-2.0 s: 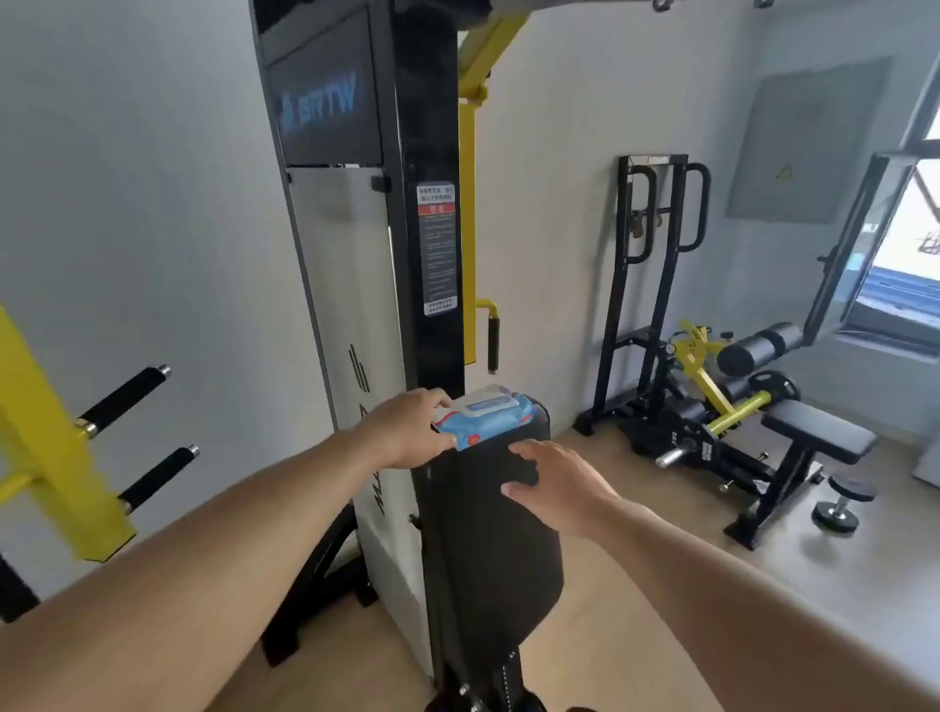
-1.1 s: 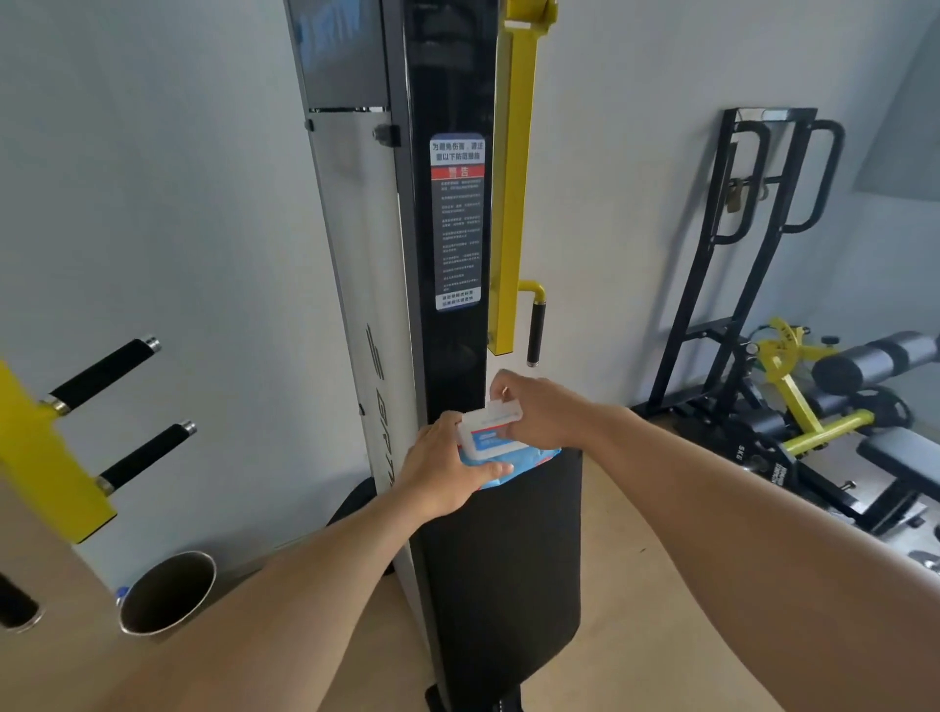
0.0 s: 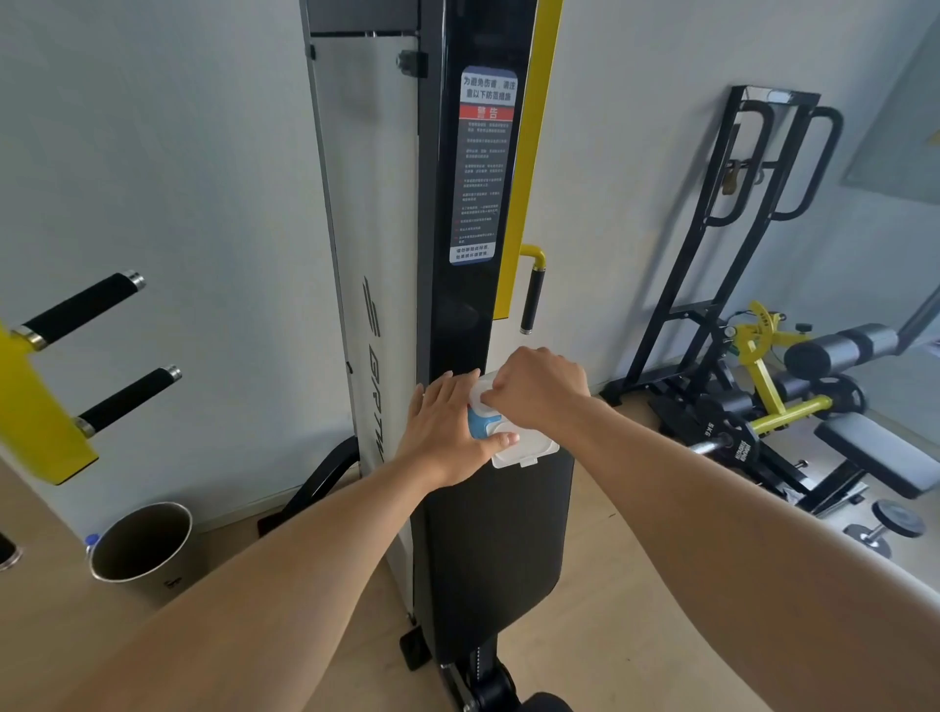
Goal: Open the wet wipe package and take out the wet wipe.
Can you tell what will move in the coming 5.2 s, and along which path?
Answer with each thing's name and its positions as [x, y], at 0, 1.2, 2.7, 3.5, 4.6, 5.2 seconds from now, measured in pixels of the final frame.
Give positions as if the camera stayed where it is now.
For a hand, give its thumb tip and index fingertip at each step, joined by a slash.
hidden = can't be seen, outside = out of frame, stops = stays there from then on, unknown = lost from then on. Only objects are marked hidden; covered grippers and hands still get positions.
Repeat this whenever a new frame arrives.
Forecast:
left hand: [512, 425]/[477, 368] [511, 429]/[497, 377] [516, 429]/[498, 383] [515, 427]/[497, 382] [513, 427]/[485, 376] [514, 425]/[498, 378]
right hand: [485, 384]/[505, 378] [530, 370]/[510, 362] [506, 378]/[504, 380] [523, 371]/[509, 373] [504, 338]/[495, 336] [509, 376]/[507, 364]

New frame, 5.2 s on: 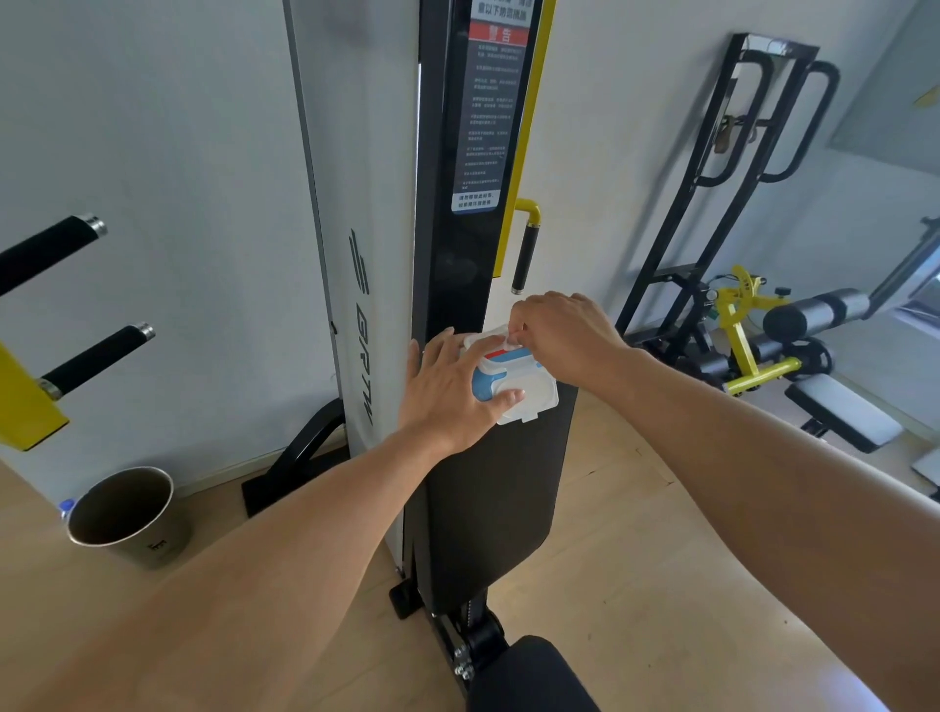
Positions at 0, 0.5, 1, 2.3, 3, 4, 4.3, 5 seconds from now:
blue wet wipe package with white lid: [508, 370] [513, 370] [527, 372] [527, 396] stops
white wet wipe: [514, 325] [512, 336] [584, 244] [510, 332] [529, 311] [534, 351] [533, 345] [531, 326]
left hand: [518, 385]/[501, 336] [517, 381]/[499, 333] [526, 387]/[499, 338] [494, 340]/[485, 343] [482, 314]/[481, 314] [496, 304]/[490, 304] [501, 289]/[501, 299] [451, 286]/[437, 296]
right hand: [513, 334]/[511, 321] [516, 318]/[514, 326] [618, 221]/[610, 228] [521, 309]/[527, 310] [576, 291]/[565, 295] [544, 322]/[543, 318] [594, 291]/[531, 308] [626, 326]/[612, 324]

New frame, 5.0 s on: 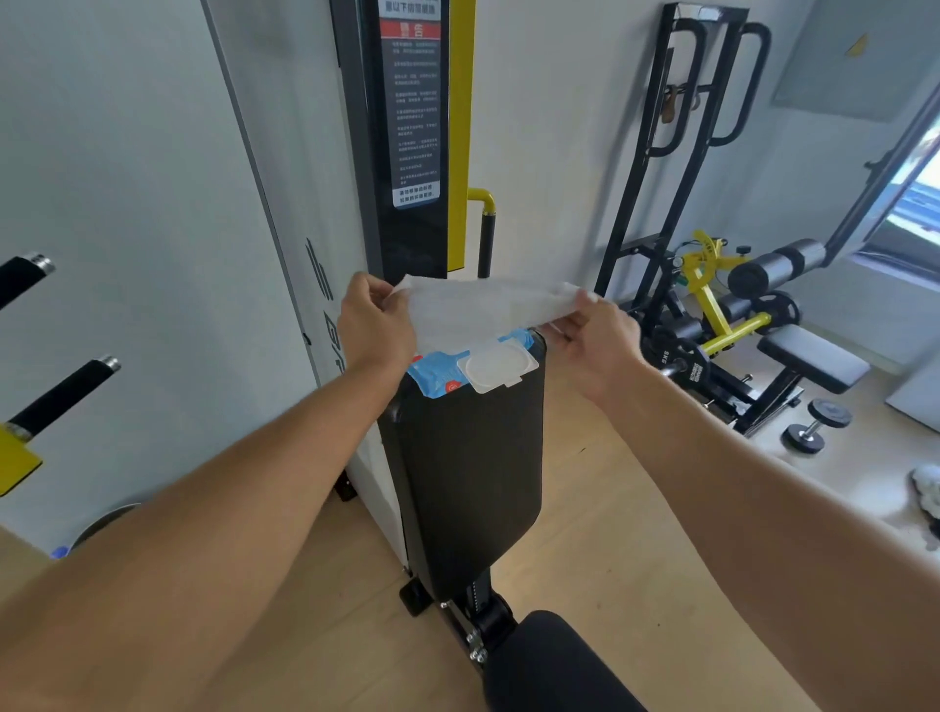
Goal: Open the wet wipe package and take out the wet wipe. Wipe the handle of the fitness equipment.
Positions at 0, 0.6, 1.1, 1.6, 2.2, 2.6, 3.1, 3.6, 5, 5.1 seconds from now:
white wet wipe: [485, 308] [577, 430] [543, 372] [531, 376] [569, 389] [729, 435] [793, 449] [657, 335] [388, 179] [394, 188]
left hand: [402, 279]/[390, 291] [449, 234]/[442, 246] [477, 333]/[479, 311] [460, 308]/[460, 288] [504, 293]/[489, 269] [724, 410]/[714, 425] [770, 422]/[753, 426] [632, 315]/[612, 319] [398, 225]/[370, 207] [395, 217]/[372, 200]
right hand: [575, 297]/[562, 297] [528, 401]/[526, 393] [503, 321]/[505, 326] [476, 325]/[487, 321] [557, 328]/[548, 340] [732, 414]/[716, 393] [817, 416]/[802, 425] [665, 313]/[654, 325] [404, 184]/[386, 180] [403, 191]/[391, 187]

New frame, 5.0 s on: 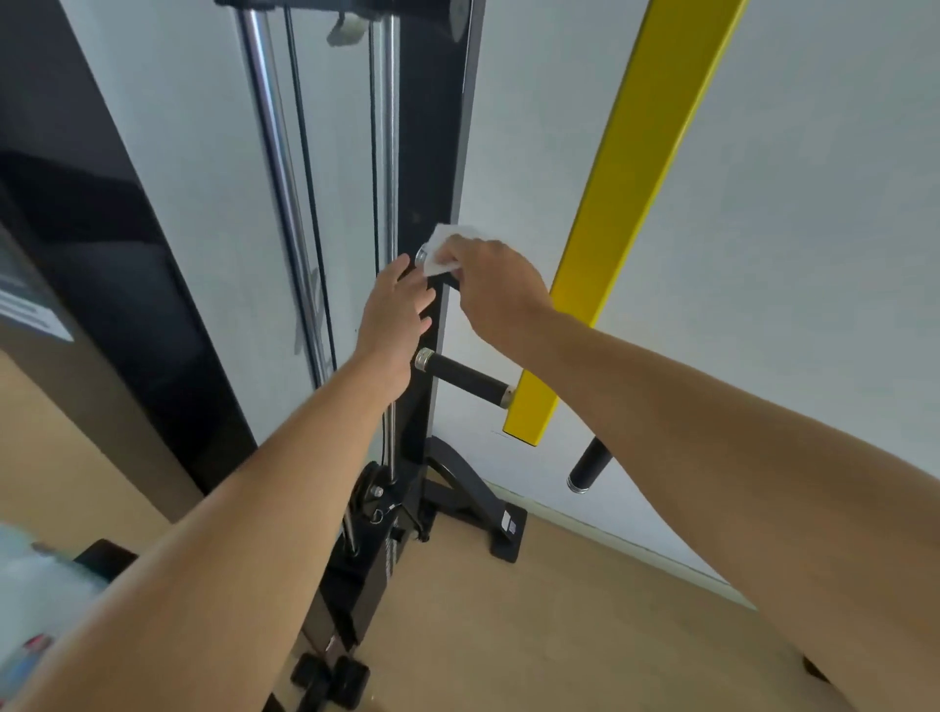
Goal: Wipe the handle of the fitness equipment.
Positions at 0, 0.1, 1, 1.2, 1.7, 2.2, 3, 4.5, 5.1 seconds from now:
white wet wipe: [444, 247] [439, 264] [494, 299] [463, 282] [449, 269] [448, 264] [473, 280] [467, 279] [496, 309]
left hand: [419, 319]/[412, 271] [421, 305]/[418, 263] [431, 271]/[435, 254] [431, 271]/[440, 253] [430, 265]/[441, 254] [424, 260]/[452, 256] stops
right hand: [465, 266]/[444, 246] [444, 277]/[442, 261] [517, 316]/[507, 287] [482, 306]/[487, 277] [453, 288]/[470, 259] [460, 282]/[472, 256] [490, 303]/[499, 272] [492, 320]/[475, 258] [522, 322]/[518, 313]

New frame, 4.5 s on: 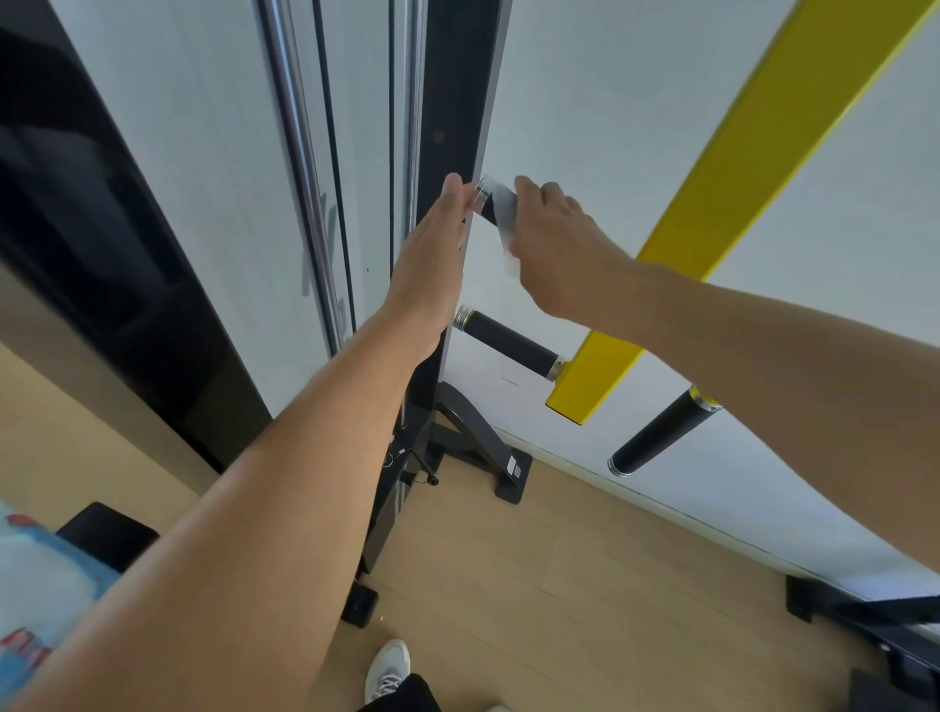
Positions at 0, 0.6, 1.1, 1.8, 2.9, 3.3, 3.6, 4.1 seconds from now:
white wet wipe: [505, 214] [543, 253] [474, 307] [462, 333] [491, 334] [502, 335] [463, 319] [543, 424]
left hand: [454, 183]/[483, 187] [461, 180]/[482, 186] [450, 178]/[466, 183] [443, 298]/[446, 312] [470, 279]/[469, 298] [478, 285]/[473, 307] [460, 281]/[468, 300] [463, 326]/[469, 341]
right hand: [532, 265]/[516, 189] [575, 270]/[568, 259] [496, 324]/[490, 302] [474, 339]/[472, 313] [482, 336]/[471, 310] [531, 363]/[520, 330] [489, 340]/[477, 312] [548, 423]/[540, 438]

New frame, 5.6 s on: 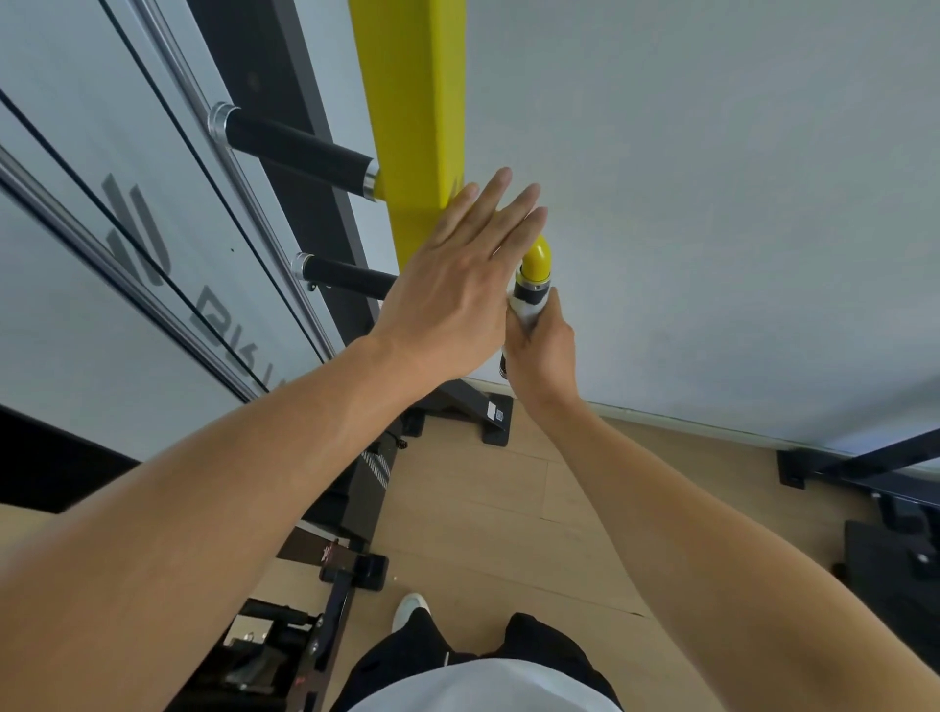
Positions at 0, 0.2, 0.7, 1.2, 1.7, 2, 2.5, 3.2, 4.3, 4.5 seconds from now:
white wet wipe: [526, 310] [528, 333] [544, 322] [581, 303] [539, 317] [531, 323] [536, 327] [531, 337] [547, 295] [550, 287]
left hand: [499, 269]/[536, 191] [509, 268]/[544, 190] [497, 276]/[540, 191] [499, 290]/[543, 200] [503, 295]/[542, 200] [498, 294]/[541, 200] [500, 296]/[540, 197] [503, 289]/[543, 195] [500, 282]/[549, 185] [500, 281]/[548, 189]
right hand: [502, 301]/[512, 308] [503, 321]/[513, 324] [522, 314]/[523, 326] [559, 283]/[563, 291] [523, 321]/[555, 314] [508, 321]/[516, 315] [512, 325]/[538, 294] [503, 336]/[517, 339] [517, 290]/[525, 291] [517, 287]/[522, 288]

